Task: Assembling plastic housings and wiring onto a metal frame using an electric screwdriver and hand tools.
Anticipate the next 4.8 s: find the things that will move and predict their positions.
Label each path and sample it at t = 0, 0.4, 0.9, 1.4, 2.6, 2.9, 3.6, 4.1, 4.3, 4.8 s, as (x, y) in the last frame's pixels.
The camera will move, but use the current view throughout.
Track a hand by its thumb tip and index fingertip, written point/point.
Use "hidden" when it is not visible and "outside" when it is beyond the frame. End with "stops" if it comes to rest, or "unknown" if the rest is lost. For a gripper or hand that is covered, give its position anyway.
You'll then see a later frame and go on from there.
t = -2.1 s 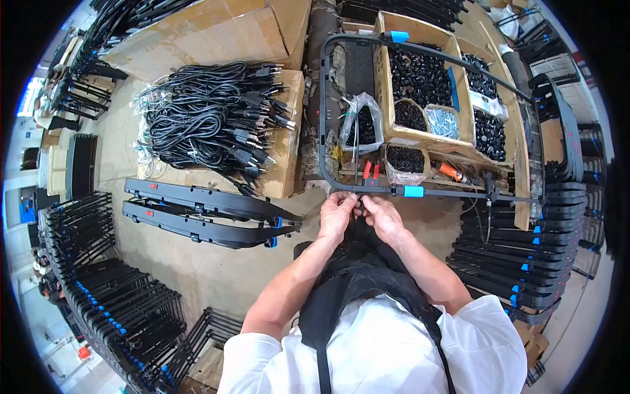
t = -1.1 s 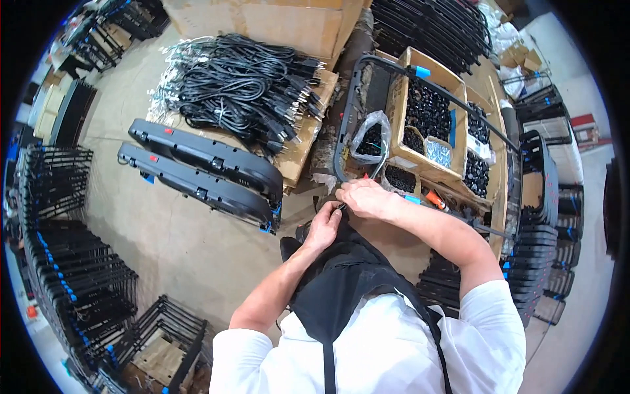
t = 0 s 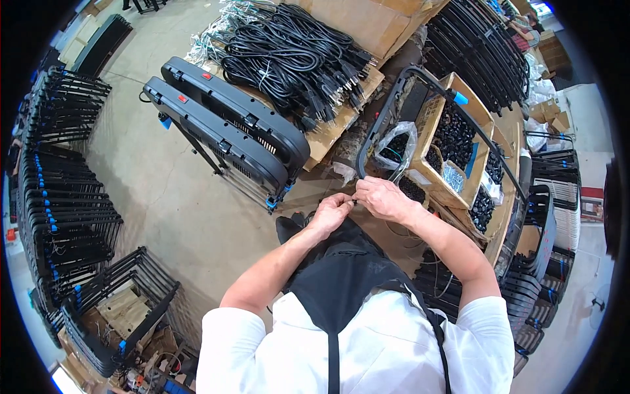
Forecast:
red-handled pliers: (379, 186) (379, 186) (380, 186) (368, 232) (364, 226) (361, 220) (354, 215) (361, 219) (364, 224) (366, 192)
black power cord: (353, 201) (354, 203) (365, 208) (365, 203) (344, 213) stops
black metal tube frame with blue tape: (433, 209) (433, 209) (433, 209) (433, 209) (422, 220) (414, 215) (412, 215) (408, 219) (407, 220) (385, 228)
left hand: (351, 205)/(354, 207) (348, 205)/(347, 207) (356, 213)/(357, 215) (359, 207)/(361, 210) (370, 170)/(369, 166) (382, 175)/(367, 170) (385, 169)/(372, 167) (385, 171)/(370, 169) (387, 171)/(374, 170) (408, 109)/(406, 100)
right hand: (361, 202)/(359, 200) (360, 212)/(359, 207) (371, 188)/(389, 189) (364, 246)/(372, 236) (356, 243)/(379, 217) (352, 237)/(374, 211) (348, 230)/(376, 210) (356, 235)/(365, 221) (354, 231)/(354, 230) (355, 192)/(361, 190)

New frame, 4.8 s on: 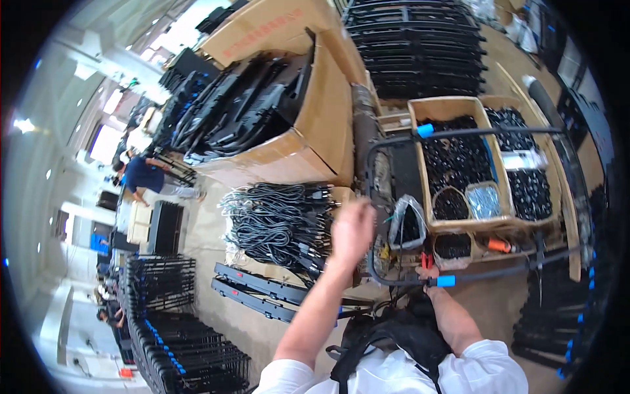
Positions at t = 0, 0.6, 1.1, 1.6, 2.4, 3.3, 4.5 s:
black vented plastic housing cover: hidden (262, 83) (328, 161) (397, 207) (385, 198) stops
orange power screwdriver: (499, 245) (499, 245) (499, 245) (499, 245) (499, 245) (504, 244) (548, 296)
black metal tube frame with blue tape: (460, 280) (466, 279) (474, 275) stops
left hand: (371, 211)/(366, 203) (199, 100)/(201, 106) (231, 71)/(233, 59) (379, 255)/(368, 244) (451, 243)/(452, 239) (443, 253)/(447, 248) (459, 237)/(459, 246)
right hand: (416, 268)/(423, 260) (467, 286)/(463, 281) (421, 200)/(426, 178) (402, 216)/(403, 217) (512, 235)/(506, 236) (486, 241)/(482, 247) (519, 304)/(535, 284)

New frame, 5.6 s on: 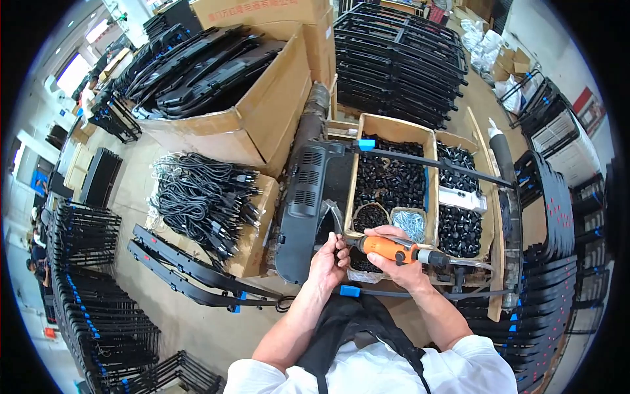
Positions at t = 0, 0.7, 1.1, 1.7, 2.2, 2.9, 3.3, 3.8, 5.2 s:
orange power screwdriver: (394, 250) (325, 195) (299, 178) (298, 178) (286, 185) (286, 188) (329, 203) (368, 281) (328, 302)
handful of small black screws: (337, 256) (312, 228) hidden hidden hidden hidden (298, 252) (324, 297) (320, 313)
left hand: (330, 233)/(339, 238) (304, 210)/(313, 208) (285, 221)/(285, 217) (294, 221)/(288, 215) (295, 223)/(289, 216) (296, 221)/(290, 216) (292, 238)/(299, 236) (316, 277)/(327, 276) (322, 295)/(326, 299)
right hand: (369, 258)/(376, 231) (319, 210)/(324, 184) (292, 196)/(295, 172) (293, 196)/(295, 174) (286, 202)/(284, 182) (286, 205)/(283, 191) (317, 217)/(319, 189) (358, 289)/(357, 260) (329, 303)/(327, 288)

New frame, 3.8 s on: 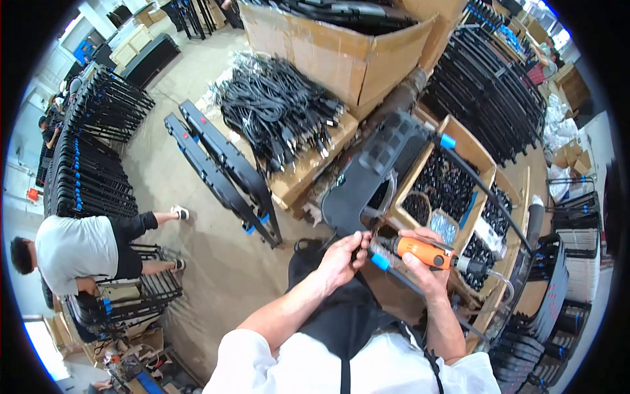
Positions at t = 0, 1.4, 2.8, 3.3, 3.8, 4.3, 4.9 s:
orange power screwdriver: (428, 253) (381, 263) (365, 242) (363, 240) (381, 233) (379, 212) (355, 180)
handful of small black screws: (354, 255) (337, 270) (343, 258) (339, 262) (333, 243) (340, 225) (339, 235)
left hand: (357, 232)/(367, 236) (348, 253)/(349, 259) (343, 236)/(351, 243) (346, 244)/(355, 247) (336, 221)/(344, 226) (336, 201)/(348, 206) (339, 216)/(347, 221)
right hand: (406, 258)/(417, 231) (364, 262)/(370, 247) (346, 243)/(353, 227) (343, 241)/(348, 226) (357, 236)/(367, 212) (355, 217)/(366, 191) (337, 188)/(340, 173)

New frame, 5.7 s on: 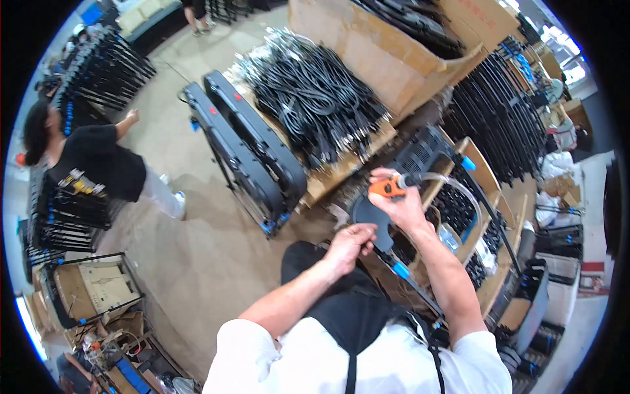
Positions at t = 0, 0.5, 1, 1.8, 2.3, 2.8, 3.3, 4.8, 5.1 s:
orange power screwdriver: (391, 186) (454, 229) (483, 218) (494, 160) (486, 152) (482, 153) (482, 151) (474, 128) (473, 129)
handful of small black screws: (368, 241) (379, 230) (421, 206) (445, 190) (443, 188) (442, 185) (445, 180) (432, 179) (429, 178)
left hand: (371, 229)/(376, 229) (381, 207)/(387, 216) (427, 187)/(433, 193) (452, 175)/(456, 182) (449, 178)/(451, 182) (445, 168)/(448, 175) (444, 163)/(450, 168) (436, 167)/(441, 172) (431, 164)/(436, 169)
right hand: (375, 198)/(379, 179) (436, 232)/(445, 208) (468, 214)/(478, 198) (482, 153)/(489, 148) (474, 148)/(478, 144) (469, 151)/(472, 146) (470, 149)/(474, 143) (461, 128)/(462, 121) (460, 130)/(460, 125)

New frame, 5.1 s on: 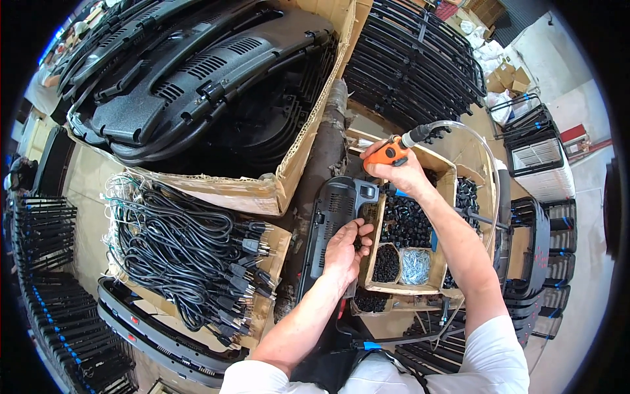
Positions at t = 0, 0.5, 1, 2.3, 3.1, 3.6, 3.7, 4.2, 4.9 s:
black vented plastic housing cover: (328, 231) (328, 231) (328, 231) (328, 231) (328, 231) (328, 231) (328, 231) (328, 231) (320, 262)
orange power screwdriver: (390, 154) (386, 155) (397, 178) (356, 187) (464, 271) (485, 380) (464, 376) (403, 299) (421, 324)
black metal tube frame with blue tape: (394, 342) (394, 342) (394, 342) (394, 342) (394, 342) (401, 345) (411, 345) (415, 347) (407, 353)
handful of small black screws: (357, 242) (357, 238) (350, 226) (368, 270) (365, 301) hidden hidden hidden hidden
left hand: (353, 223)/(362, 222) (351, 216)/(360, 217) (338, 204)/(349, 205) (363, 253)/(371, 252) (366, 287)/(372, 287) (385, 315)/(372, 315) (388, 328)/(368, 329) (392, 326)/(368, 332) (395, 348)/(385, 349)
right hand: (371, 170)/(368, 156) (367, 173)/(365, 159) (373, 192)/(374, 163) (334, 206)/(332, 187) (437, 276)/(448, 246) (476, 381)/(483, 365) (459, 374)/(460, 362) (403, 298)/(396, 297) (434, 188)/(436, 178)

